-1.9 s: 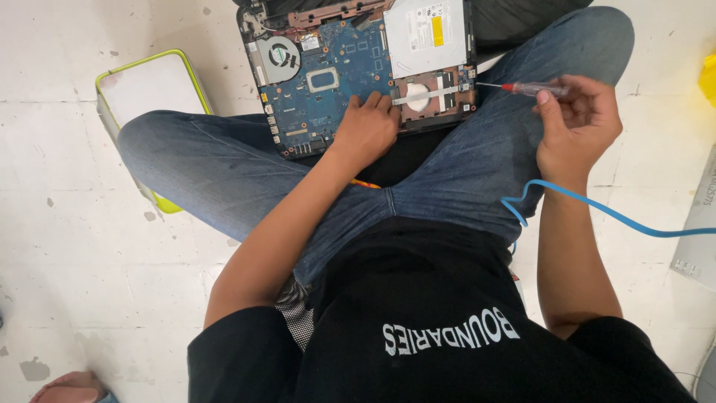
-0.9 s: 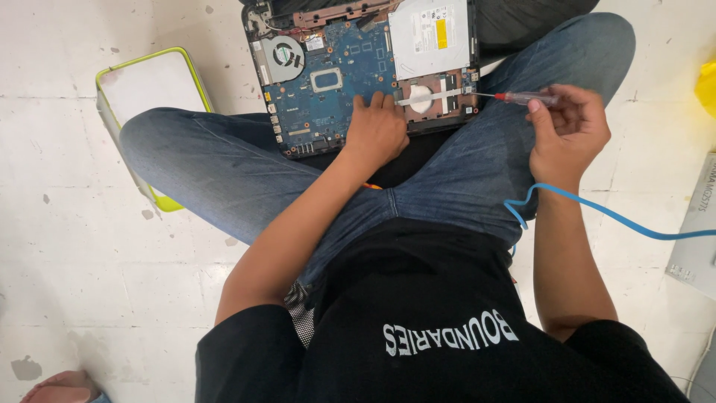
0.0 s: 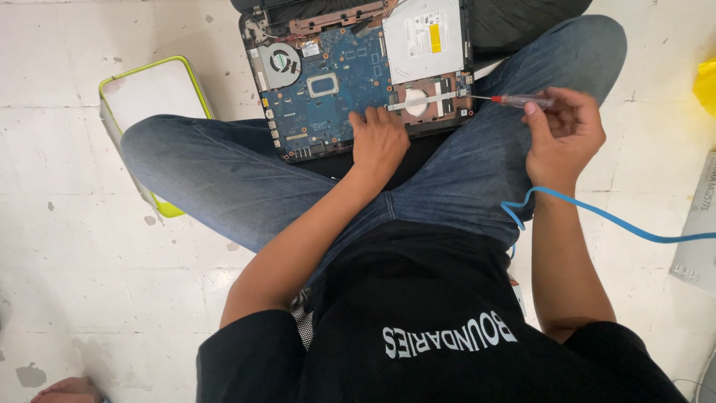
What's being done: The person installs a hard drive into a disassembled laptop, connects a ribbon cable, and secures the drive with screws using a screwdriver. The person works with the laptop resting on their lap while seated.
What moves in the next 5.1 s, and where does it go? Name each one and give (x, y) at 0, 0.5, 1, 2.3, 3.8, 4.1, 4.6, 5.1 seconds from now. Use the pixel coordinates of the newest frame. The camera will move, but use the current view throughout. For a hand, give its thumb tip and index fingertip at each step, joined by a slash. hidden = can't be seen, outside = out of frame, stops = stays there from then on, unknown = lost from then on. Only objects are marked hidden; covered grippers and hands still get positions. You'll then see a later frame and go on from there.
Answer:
clear-handled screwdriver with red collar: (512, 101) (513, 101) (513, 99) hidden hidden hidden hidden (458, 47)
disassembled Dell laptop: (358, 76) (358, 77) (359, 76) (343, 70) stops
left hand: (392, 123)/(387, 125) (397, 129)/(385, 125) (393, 123)/(387, 126) (392, 121)/(405, 125) (290, 103)/(312, 96) (284, 92)/(312, 84) (307, 66)/(320, 59) (344, 87)/(332, 31)
right hand: (529, 103)/(552, 92) (529, 104)/(553, 93) (529, 103)/(552, 92) (403, 125)/(401, 112) (332, 101)/(312, 86) (327, 97)/(303, 68) (378, 68)/(341, 24) (507, 64)/(520, 37)

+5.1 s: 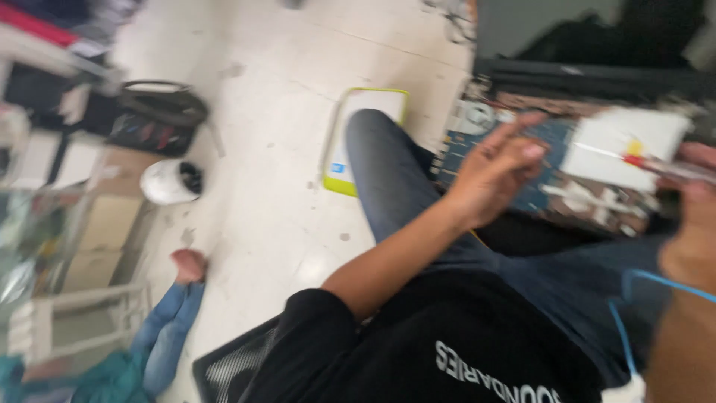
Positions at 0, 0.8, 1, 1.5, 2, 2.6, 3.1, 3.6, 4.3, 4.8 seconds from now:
clear-handled screwdriver with red collar: (649, 165) (641, 232) (634, 233) (650, 244) (661, 243) (699, 197) (664, 208) (650, 209) stops
tiny screw: hidden (559, 184) (556, 188) (577, 205) (594, 203) hidden hidden hidden hidden hidden
left hand: (532, 154)/(540, 117) (556, 186)/(555, 147) (552, 194)/(543, 145) (569, 213)/(557, 165) (588, 210)/(591, 200) (635, 186)/(645, 184) (603, 219)/(628, 202) (608, 230)/(625, 209) (600, 230)/(617, 203) (632, 217)/(641, 199)
right hand: (697, 196)/outside (664, 259)/outside (664, 266)/outside (693, 272)/outside (697, 269)/outside outside (673, 210)/(701, 206) (655, 209)/(673, 204) (639, 204)/(665, 200) (633, 196)/(670, 220)

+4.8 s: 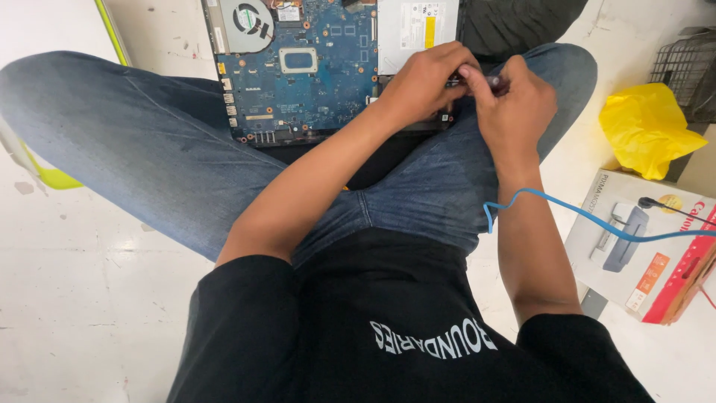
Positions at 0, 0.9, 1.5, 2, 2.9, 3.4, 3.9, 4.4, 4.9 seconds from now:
clear-handled screwdriver with red collar: (475, 81) (487, 88) (492, 87) (490, 86) (492, 62) (487, 59) (480, 54) (493, 39) (491, 23)
left hand: (463, 92)/(470, 70) (432, 82)/(454, 54) (439, 87)/(450, 69) (444, 84)/(447, 76) (423, 74)/(433, 61) (428, 64)/(437, 52) (432, 62)/(437, 53) (435, 47)/(440, 36) (431, 48)/(436, 37)
right hand: (463, 69)/(498, 89) (488, 89)/(505, 81) (495, 88)/(515, 80) (497, 88)/(515, 78) (508, 63)/(529, 53) (503, 62)/(524, 50) (485, 58)/(505, 35) (508, 42)/(528, 20) (501, 34)/(521, 6)

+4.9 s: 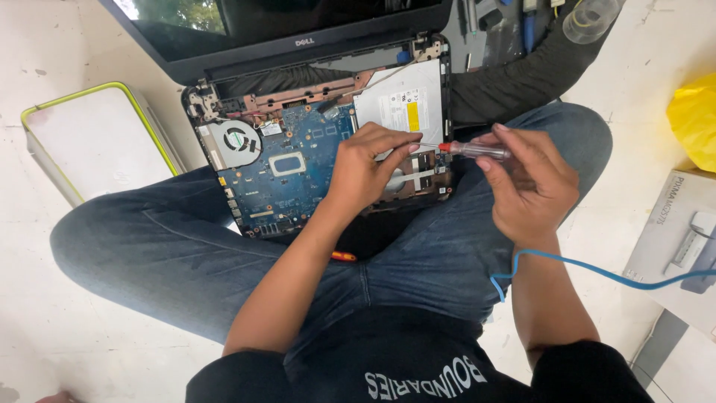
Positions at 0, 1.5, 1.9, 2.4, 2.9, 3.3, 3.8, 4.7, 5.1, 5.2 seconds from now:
clear-handled screwdriver with red collar: (464, 149) (460, 142) (512, 124) (627, 101) (549, 66) (499, 59) stops
disassembled Dell laptop: (324, 149) (324, 149) (324, 149) (340, 152) (328, 142) (329, 131) (321, 169) (298, 192) stops
thin laptop cable with black connector: (340, 96) (340, 96) (340, 96) (340, 96) (340, 96) (340, 96) (340, 96) (320, 99) (324, 101) (325, 105)
left hand: (414, 148)/(418, 138) (417, 148)/(424, 135) (426, 134)/(428, 122) (497, 61)/(506, 47) (241, 150)/(211, 138) (210, 128)/(197, 132) (211, 138)/(177, 130) (301, 118)/(291, 102) (304, 125)/(298, 114) (306, 126)/(300, 115)
right hand: (480, 150)/(498, 127) (470, 147)/(488, 133) (537, 124)/(560, 108) (653, 113)/(654, 93) (527, 90)/(539, 79) (471, 108)/(482, 104) (438, 129)/(442, 121) (338, 106)/(331, 104) (346, 113)/(337, 110) (350, 111)/(339, 109)

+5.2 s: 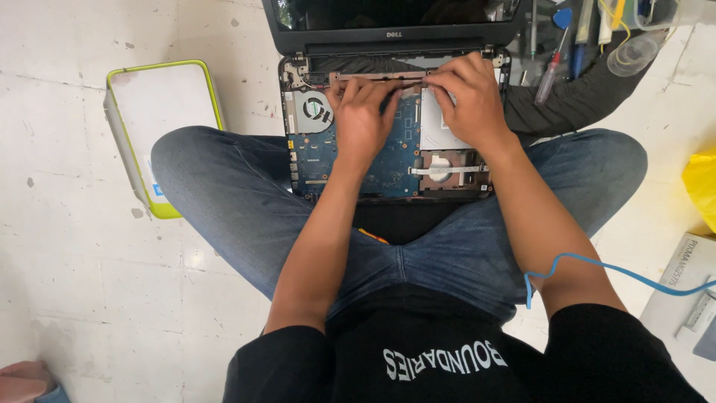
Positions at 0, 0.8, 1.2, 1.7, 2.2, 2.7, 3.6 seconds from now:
left hand: (396, 92)/(395, 81) (405, 113)/(398, 112) (403, 113)/(399, 117) (403, 114)/(397, 119) (406, 114)/(398, 113) (406, 112)/(396, 115) (407, 115)/(403, 99)
right hand: (432, 87)/(426, 82) (427, 95)/(417, 92) (424, 93)/(416, 89) (424, 95)/(416, 90) (425, 94)/(415, 92) (424, 103)/(424, 89) (424, 106)/(424, 86)

